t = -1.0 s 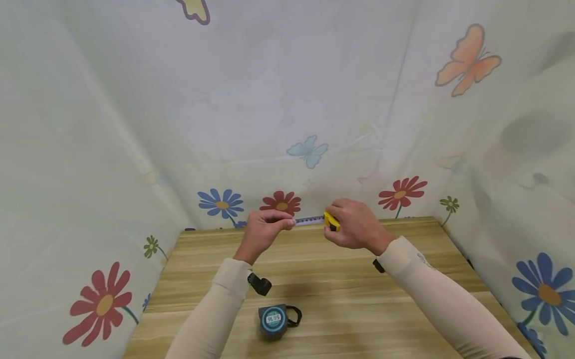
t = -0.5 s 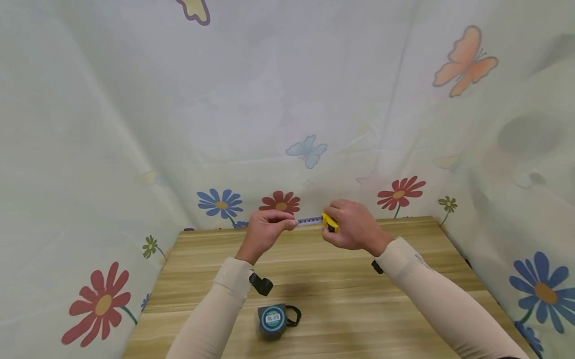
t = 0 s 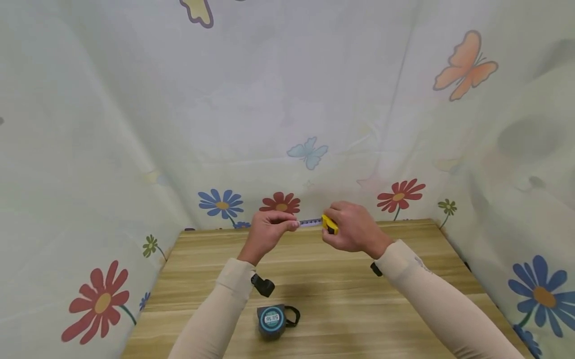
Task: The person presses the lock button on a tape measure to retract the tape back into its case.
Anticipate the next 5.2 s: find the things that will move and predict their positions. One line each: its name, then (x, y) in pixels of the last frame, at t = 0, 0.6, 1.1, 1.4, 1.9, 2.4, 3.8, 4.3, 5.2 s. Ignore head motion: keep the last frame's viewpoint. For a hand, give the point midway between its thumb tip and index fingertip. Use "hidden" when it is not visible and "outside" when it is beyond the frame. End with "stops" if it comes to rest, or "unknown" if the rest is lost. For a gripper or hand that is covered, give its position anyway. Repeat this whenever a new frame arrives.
yellow tape measure: (331, 223) (329, 227) (326, 227) (325, 226) (320, 227) (318, 228) (319, 245) (322, 257) (325, 292)
left hand: (293, 221) (295, 222) (298, 221) (298, 222) (297, 221) (301, 221) (311, 238) (316, 249) (322, 289)
right hand: (318, 226) (317, 228) (316, 229) (314, 228) (310, 229) (308, 230) (308, 245) (311, 256) (318, 294)

